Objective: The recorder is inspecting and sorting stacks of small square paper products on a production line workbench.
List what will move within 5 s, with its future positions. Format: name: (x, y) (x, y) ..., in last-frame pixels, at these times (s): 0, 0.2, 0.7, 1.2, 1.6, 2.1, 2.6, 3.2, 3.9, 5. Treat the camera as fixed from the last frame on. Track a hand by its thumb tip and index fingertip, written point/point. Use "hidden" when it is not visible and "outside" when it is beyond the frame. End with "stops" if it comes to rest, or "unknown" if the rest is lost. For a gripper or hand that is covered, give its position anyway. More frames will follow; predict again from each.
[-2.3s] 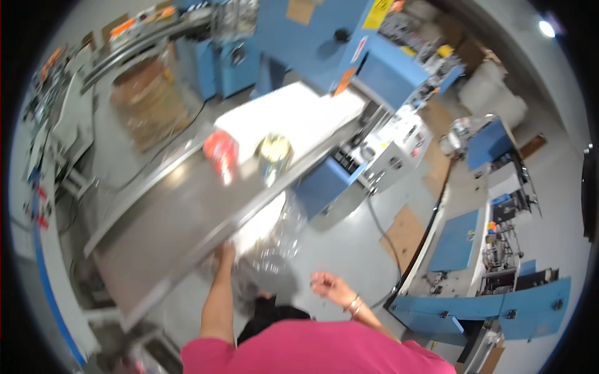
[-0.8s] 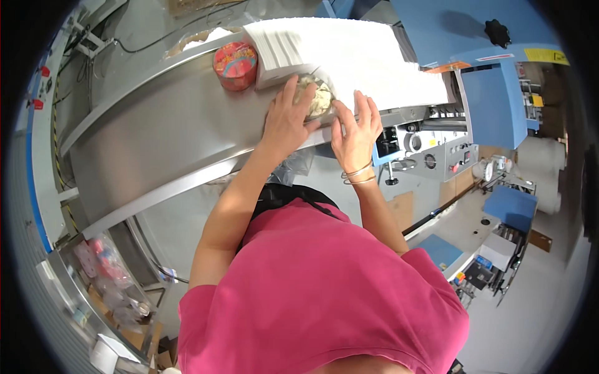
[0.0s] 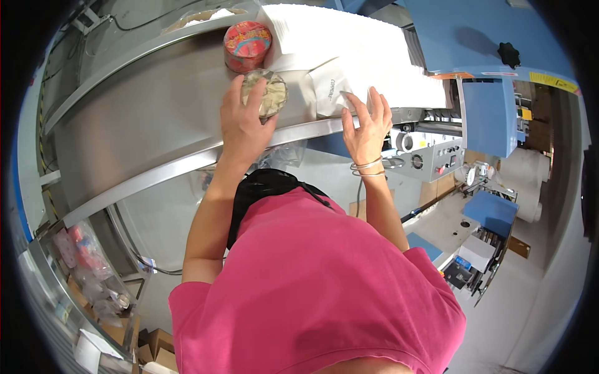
tape roll stuffed with pale yellow material: (264, 94) (290, 93) (324, 85) (323, 84) (323, 84) (323, 84) (323, 84) (323, 84) hidden hidden
left hand: (271, 116)/(265, 81) (295, 115)/(290, 81) (326, 107)/(326, 75) (308, 129)/(302, 107) (230, 190)/(226, 185) (150, 254)/(144, 245) (110, 249)/(106, 238) (99, 230)/(98, 217) (58, 255)/(58, 251) (67, 278)/(68, 276)
right hand: (347, 113)/(350, 97) (347, 114)/(349, 97) (345, 114)/(350, 95) (343, 103)/(355, 86) (199, 155)/(191, 142) (104, 253)/(94, 252) (78, 211)/(70, 205) (81, 198)/(75, 189) (54, 225)/(49, 219) (40, 265)/(37, 259)

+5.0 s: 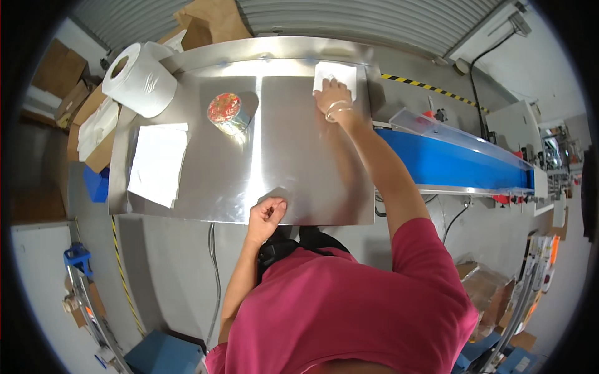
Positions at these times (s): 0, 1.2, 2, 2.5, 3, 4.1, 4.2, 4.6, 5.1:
stack of square white napkins: (335, 79) (300, 159) stops
left hand: (283, 205)/(284, 204) (316, 201)/(312, 177) unknown
right hand: (319, 91)/(328, 85) (321, 151)/(325, 139) (322, 158)/(322, 153) (323, 151)/(324, 145) (317, 152)/(317, 147) (323, 151)/(324, 144) (322, 151)/(323, 145) (319, 153)/(323, 140) (314, 155)/(321, 136)

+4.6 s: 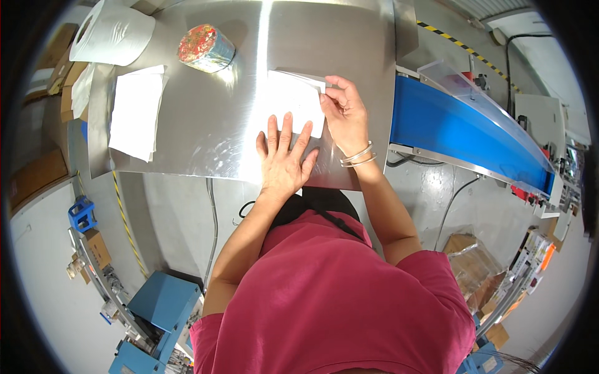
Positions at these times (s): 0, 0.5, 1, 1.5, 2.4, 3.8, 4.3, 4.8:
stack of square white napkins: (297, 104) (293, 99) (340, 34) (376, 9) (374, 42) stops
thin bunch of white printed napkins: (297, 104) (294, 96) (361, 128) (383, 189) (314, 355) outside outside (316, 372)
right hand: (322, 96)/(328, 81) (314, 100)/(326, 76) (388, 144)/(397, 134) (393, 210)/(410, 204) (307, 365)/(317, 363) outside outside outside

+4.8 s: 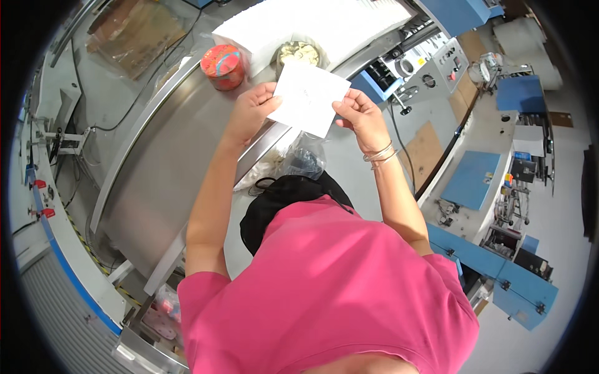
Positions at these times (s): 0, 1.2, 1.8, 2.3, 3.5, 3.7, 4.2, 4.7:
tape roll stuffed with pale yellow material: (298, 56) (296, 57) (288, 67) (290, 50) (242, 95) stops
thin bunch of white printed napkins: (309, 97) (301, 106) (291, 125) (303, 90) (295, 71) (295, 70) (293, 64) (307, 66)
left hand: (280, 99)/(287, 91) (296, 89)/(303, 80) (282, 106)/(288, 94) (303, 75)/(310, 65) (278, 64)/(286, 58) (276, 64)/(284, 58) (280, 63)/(291, 59) (294, 55)/(307, 54)
right hand: (336, 104)/(338, 94) (330, 64)/(328, 52) (332, 67)/(330, 52) (333, 63)/(328, 51) (327, 65)/(324, 52) (329, 66)/(323, 53) (326, 65)/(322, 55) (327, 70)/(322, 54)

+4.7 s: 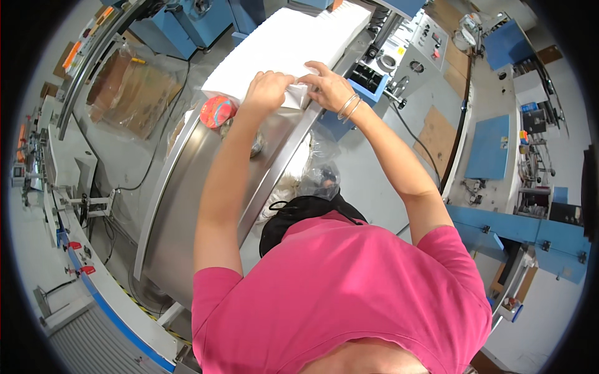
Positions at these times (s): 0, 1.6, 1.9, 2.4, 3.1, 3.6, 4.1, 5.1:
tape roll stuffed with pale yellow material: (247, 141) (247, 141) (247, 141) (247, 141) (247, 141) (247, 141) (263, 103) (266, 98)
thin bunch of white printed napkins: (292, 95) (291, 105) (290, 119) (294, 128) (285, 126) (255, 141) (281, 119) (277, 119)
left hand: (278, 89)/(289, 84) (280, 114)/(288, 109) (290, 131)/(295, 127) (285, 141)/(291, 133) (270, 131)/(273, 114) (242, 153)/(239, 141) (270, 124)/(265, 115) (265, 123)/(265, 117)
right hand: (311, 93)/(301, 80) (314, 94)/(306, 85) (314, 89)/(307, 81) (315, 89)/(308, 80) (314, 89)/(307, 78) (315, 91)/(306, 80) (310, 90)/(322, 73) (305, 100)/(306, 90)

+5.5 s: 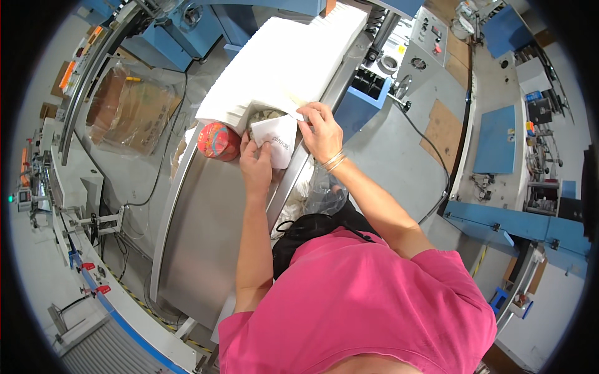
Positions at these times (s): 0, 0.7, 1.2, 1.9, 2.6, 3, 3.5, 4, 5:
tape roll stuffed with pale yellow material: (264, 118) (271, 111) (277, 101) (283, 104) (283, 104) (283, 104) hidden hidden hidden
thin bunch of white printed napkins: (276, 139) (279, 133) (291, 117) (222, 182) (240, 368) outside outside outside outside
creased bunch of white printed napkins: (282, 103) (284, 98) (360, 98) (301, 167) (278, 338) (279, 372) outside outside outside
left hand: (266, 144)/(266, 136) (266, 138)/(266, 129) (276, 123)/(273, 113) (212, 197)/(208, 183) outside outside outside outside outside
right hand: (302, 121)/(302, 111) (303, 111)/(305, 101) (378, 88)/(374, 78) (308, 148)/(306, 133) (256, 334)/(242, 334) outside outside outside outside

